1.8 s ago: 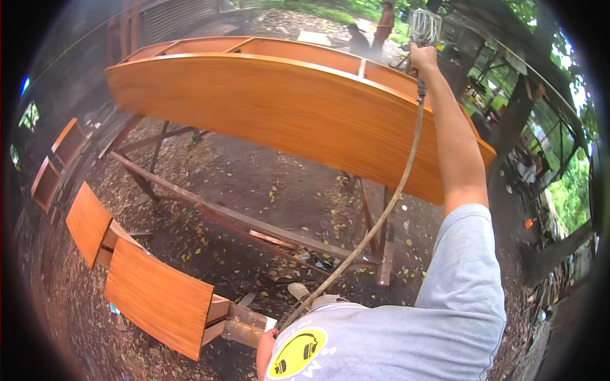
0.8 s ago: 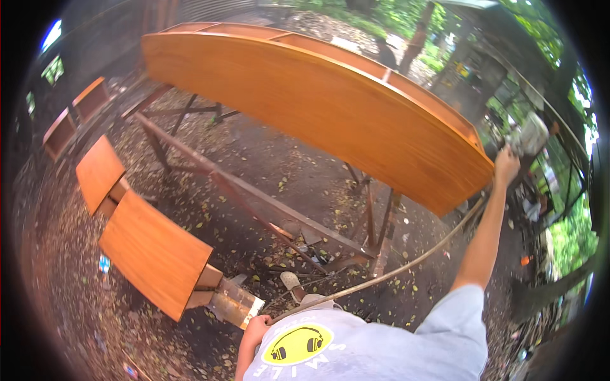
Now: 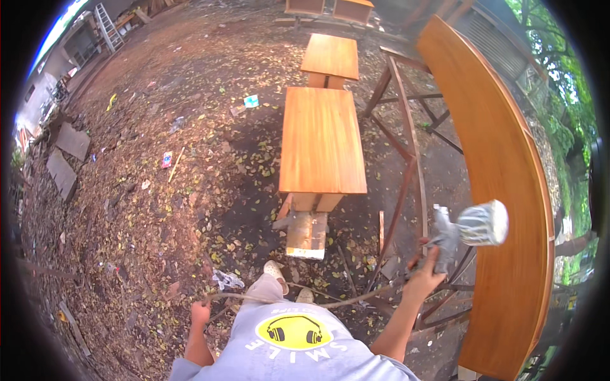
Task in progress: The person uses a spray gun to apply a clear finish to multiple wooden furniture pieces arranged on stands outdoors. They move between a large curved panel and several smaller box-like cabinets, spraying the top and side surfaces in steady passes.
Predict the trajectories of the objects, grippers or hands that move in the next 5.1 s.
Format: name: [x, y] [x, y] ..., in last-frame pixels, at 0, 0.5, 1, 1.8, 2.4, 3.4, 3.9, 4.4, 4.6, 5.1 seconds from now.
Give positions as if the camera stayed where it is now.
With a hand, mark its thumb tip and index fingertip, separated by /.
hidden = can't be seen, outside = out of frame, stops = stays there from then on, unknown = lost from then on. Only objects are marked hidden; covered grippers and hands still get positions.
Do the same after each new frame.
metal spray gun with paint cup: [459, 231] [275, 143] [215, 67] [279, 17] outside outside [443, 12] [481, 49] [489, 63] [455, 38]
long tan air hose: [319, 306] [252, 272] [231, 209] [238, 107] [271, 82] [356, 69] [350, 81] [342, 96] stops
left hand: [209, 302]/[206, 307] [171, 267]/[173, 275] [144, 166]/[145, 176] [209, 61]/[205, 69] [257, 54]/[253, 58] [294, 54]/[289, 58] [293, 51]/[290, 57] [291, 57]/[289, 65] stops
right hand: [436, 247]/[429, 245] [258, 176]/[268, 160] [203, 91]/[214, 76] [262, 24]/[268, 25] outside outside [439, 16]/[435, 21] [472, 57]/[469, 64] [478, 67]/[481, 79] [448, 44]/[443, 49]

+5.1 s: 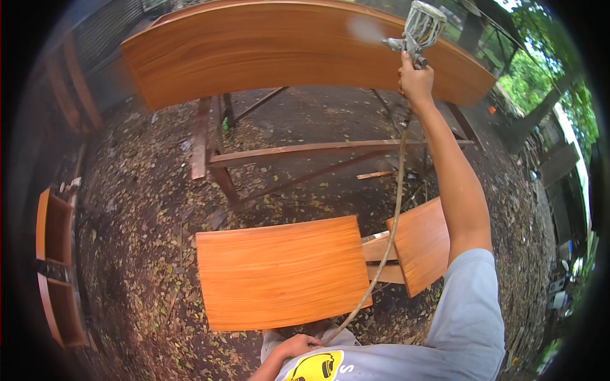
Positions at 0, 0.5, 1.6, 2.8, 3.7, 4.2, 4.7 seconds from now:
metal spray gun with paint cup: [417, 38] [219, 10] [287, 25] [283, 53] [224, 65] [390, 74] [434, 95]
long tan air hose: [391, 242] [311, 229] [342, 229] [322, 242] [305, 238] [363, 250] [372, 248]
left hand: [322, 349]/[322, 347] [307, 351]/[308, 347] [299, 352]/[301, 349] [295, 352]/[297, 350] [292, 350]/[295, 347] [306, 348]/[304, 345] [313, 346]/[308, 341]
right hand: [403, 51]/[402, 65] [209, 34]/[215, 48] [279, 44]/[284, 55] [272, 72]/[275, 86] [218, 89]/[222, 96] [375, 86]/[375, 91] [417, 102]/[420, 107]

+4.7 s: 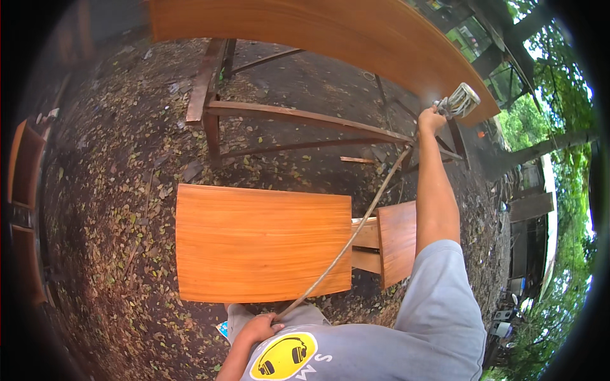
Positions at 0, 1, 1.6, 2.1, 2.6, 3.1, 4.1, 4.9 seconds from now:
metal spray gun with paint cup: [452, 106] [189, 18] [315, 38] [426, 95] [413, 93] [281, 37] [354, 56] [462, 146]
long tan air hose: [356, 232] [245, 211] [304, 221] [340, 237] [333, 239] [281, 226] [307, 233] [374, 271]
left hand: [283, 325]/[277, 318] [257, 327]/[257, 323] [262, 327]/[260, 322] [278, 326]/[274, 321] [278, 334]/[269, 328] [259, 337]/[255, 334] [266, 334]/[258, 330] [276, 333]/[263, 325]
right hand: [433, 106]/[434, 112] [173, 42]/[175, 47] [298, 54]/[299, 60] [410, 98]/[411, 101] [395, 96]/[395, 102] [261, 53]/[261, 59] [334, 67]/[335, 72] [447, 150]/[450, 157]

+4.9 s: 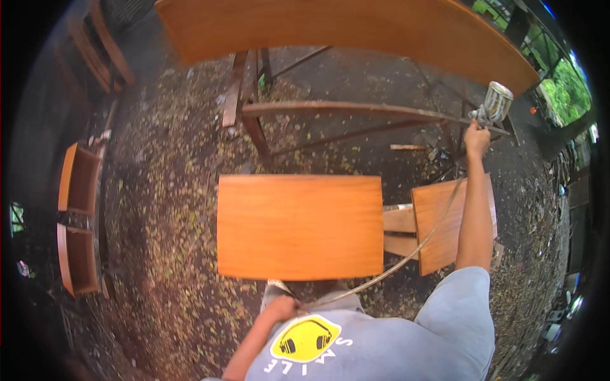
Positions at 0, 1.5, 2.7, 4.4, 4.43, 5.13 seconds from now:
metal spray gun with paint cup: [489, 111] [254, 274] [310, 313] [411, 348] [418, 351] [283, 341]
long tan air hose: [412, 255] [367, 346] [368, 365] outside outside [325, 377]
left hand: [308, 315]/[299, 308] [270, 348]/[274, 340] [266, 342]/[269, 335] [275, 346]/[278, 339] [275, 346]/[280, 339] [270, 353]/[274, 345]
right hand: [474, 118]/[481, 126] [268, 291]/[283, 304] [313, 332]/[319, 336] [389, 362]/[386, 360] [397, 363]/[392, 362] [291, 358]/[291, 353]

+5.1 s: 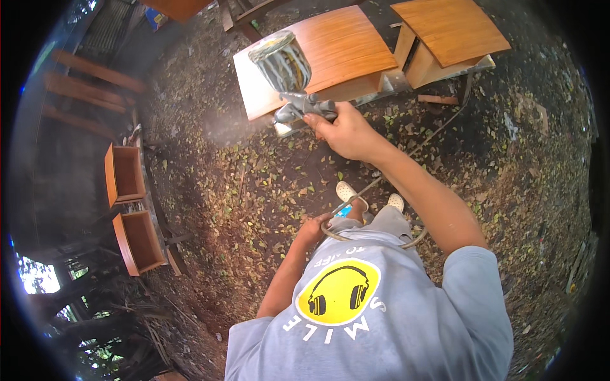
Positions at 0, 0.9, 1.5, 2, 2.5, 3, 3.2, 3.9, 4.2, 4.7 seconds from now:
metal spray gun with paint cup: [294, 91] [539, 101] [565, 78] [516, 58] [554, 52] [502, 36] [499, 31] [511, 23] [488, 11] [525, 11]
long tan air hose: [400, 246] [460, 247] [508, 196] [519, 197] [530, 181] [523, 172] [459, 147] [457, 145] [514, 156] [525, 150]
left hand: [330, 225]/[333, 215] [383, 189]/[385, 183] [426, 149]/[421, 144] [435, 148]/[427, 143] [445, 141]/[437, 138] [447, 143]/[438, 140] [446, 147]/[437, 143] [442, 146]/[434, 143] [444, 150]/[435, 148] [450, 150]/[441, 147]
right hand: [312, 118]/[316, 125] [532, 118]/[527, 127] [558, 89]/[556, 96] [532, 84]/[527, 83] [552, 66]/[551, 69] [520, 60]/[513, 58] [517, 54]/[511, 53] [519, 41]/[514, 40] [503, 31]/[498, 32] [523, 23]/[523, 26]

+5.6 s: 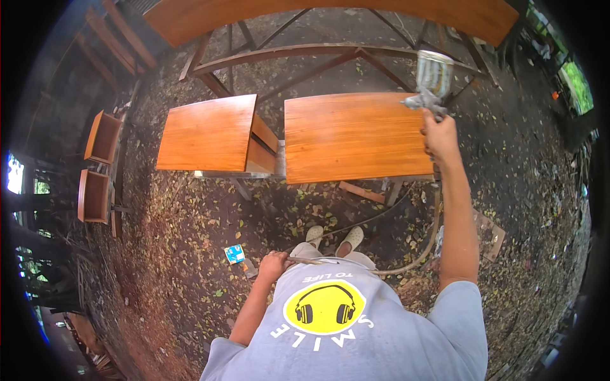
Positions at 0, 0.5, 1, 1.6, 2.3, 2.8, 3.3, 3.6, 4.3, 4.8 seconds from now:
metal spray gun with paint cup: [432, 90] [518, 190] [523, 288] [504, 310] [537, 321] [557, 275] [580, 204] [581, 165] [557, 95] [537, 52]
long tan air hose: [396, 271] [409, 285] [406, 298] [342, 305] [438, 283] [484, 242] [495, 215] [502, 200] [506, 134] [498, 100]
left hand: [293, 263]/[286, 259] [307, 266]/[297, 267] [312, 304]/[307, 302] [317, 314]/[312, 311] [425, 288]/[413, 287] [474, 245]/[465, 245] [482, 226]/[475, 227] [495, 219]/[489, 222] [505, 144]/[501, 149] [493, 105]/[489, 109]
right hand: [423, 109]/[424, 120] [503, 201]/[490, 204] [511, 287]/[503, 280] [482, 318]/[481, 314] [527, 320]/[524, 320] [548, 276]/[546, 279] [573, 206]/[570, 208] [577, 168]/[574, 169] [558, 103]/[557, 105] [537, 58]/[536, 59]

